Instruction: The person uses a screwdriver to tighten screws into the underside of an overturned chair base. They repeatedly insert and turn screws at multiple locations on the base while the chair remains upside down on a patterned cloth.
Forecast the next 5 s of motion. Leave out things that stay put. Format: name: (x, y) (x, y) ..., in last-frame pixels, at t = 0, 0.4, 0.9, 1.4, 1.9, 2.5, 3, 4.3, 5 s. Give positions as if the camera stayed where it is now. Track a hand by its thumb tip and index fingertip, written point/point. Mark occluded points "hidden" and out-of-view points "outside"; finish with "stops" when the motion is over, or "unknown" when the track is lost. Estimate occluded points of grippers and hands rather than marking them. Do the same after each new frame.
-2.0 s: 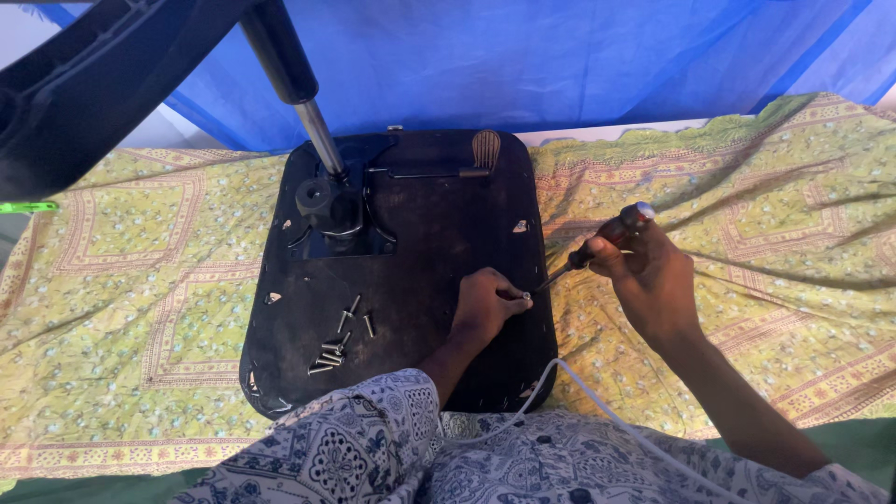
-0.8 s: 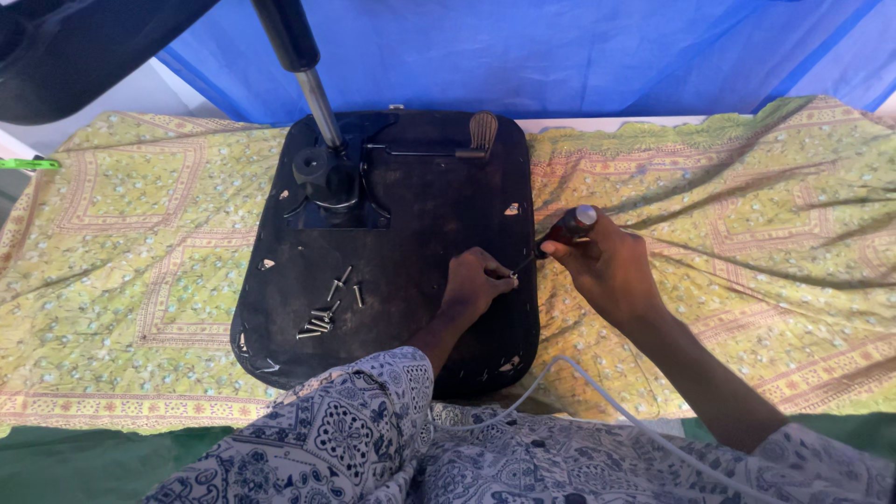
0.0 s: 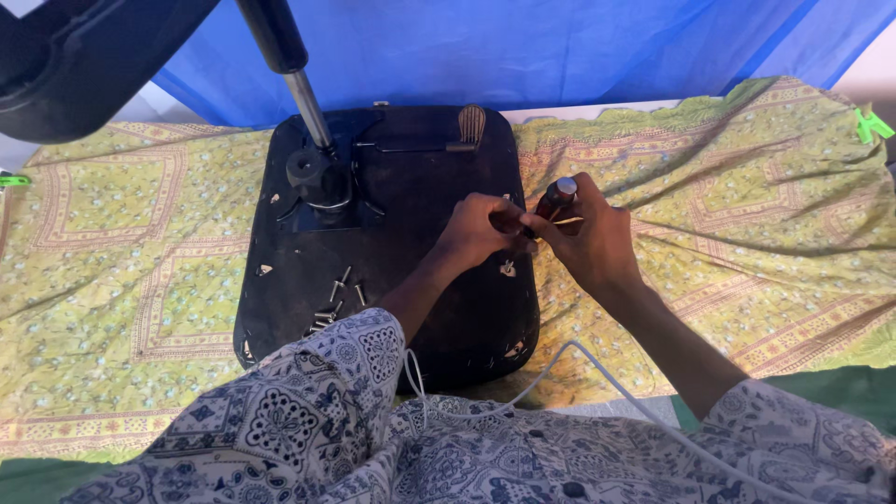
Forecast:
left hand: (531, 246)/(518, 225) (523, 240)/(525, 222) (531, 240)/(527, 221) (530, 242)/(525, 216) (524, 246)/(525, 217) (530, 252)/(530, 215) (530, 248)/(534, 202) stops
right hand: (528, 218)/(557, 203) (537, 211)/(535, 172) (520, 217)/(541, 188) (522, 215)/(549, 186) (520, 218)/(548, 192) (519, 214)/(548, 196) (526, 215)/(536, 188) stops

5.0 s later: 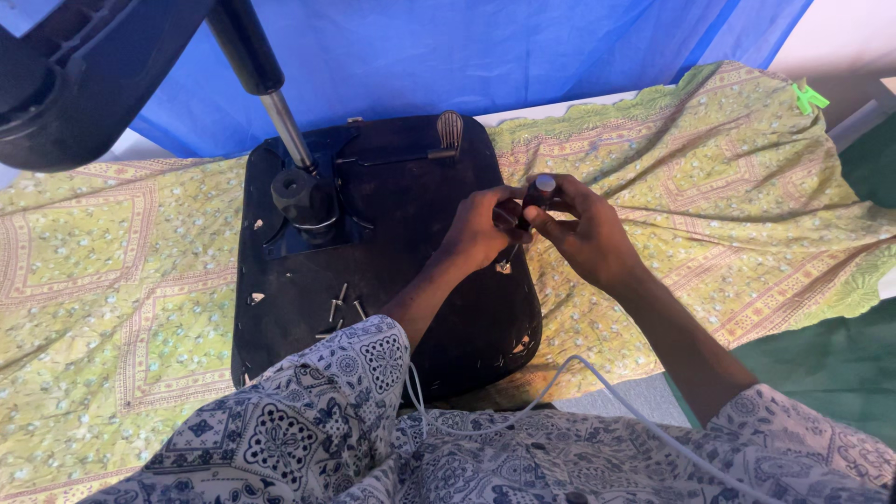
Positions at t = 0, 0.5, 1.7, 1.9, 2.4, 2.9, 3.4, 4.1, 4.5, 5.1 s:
left hand: (532, 238)/(526, 196) (529, 239)/(524, 197) (537, 243)/(527, 206) (537, 247)/(527, 205) (527, 239)/(525, 207) (528, 234)/(518, 201) (530, 236)/(523, 182) (531, 228)/(526, 212) stops
right hand: (530, 213)/(533, 184) (526, 215)/(531, 183) (525, 233)/(534, 199) (536, 228)/(525, 200) (532, 225)/(522, 197) (531, 213)/(523, 182) (532, 215)/(526, 181) (539, 208)/(532, 182) (532, 213)/(537, 177) (528, 215)/(541, 188)

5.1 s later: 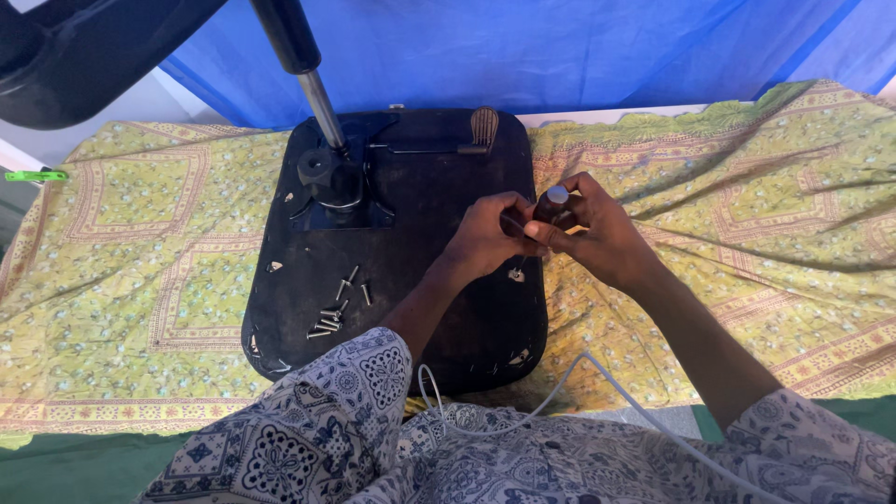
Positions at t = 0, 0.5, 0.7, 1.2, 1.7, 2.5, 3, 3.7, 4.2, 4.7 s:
left hand: (547, 250)/(533, 225) (541, 247)/(534, 218) (533, 243)/(534, 212) (542, 250)/(541, 213) (545, 255)/(542, 214) (540, 245)/(544, 213) (538, 243)/(538, 203) (547, 255)/(541, 210) (548, 257)/(541, 213) (550, 259)/(541, 205)
right hand: (533, 226)/(554, 199) (538, 219)/(550, 194) (539, 226)/(547, 180) (533, 225)/(554, 199) (537, 226)/(544, 203) (542, 225)/(532, 199) (540, 224)/(539, 200) (541, 219)/(549, 200) (538, 232)/(548, 213) (541, 230)/(554, 207)

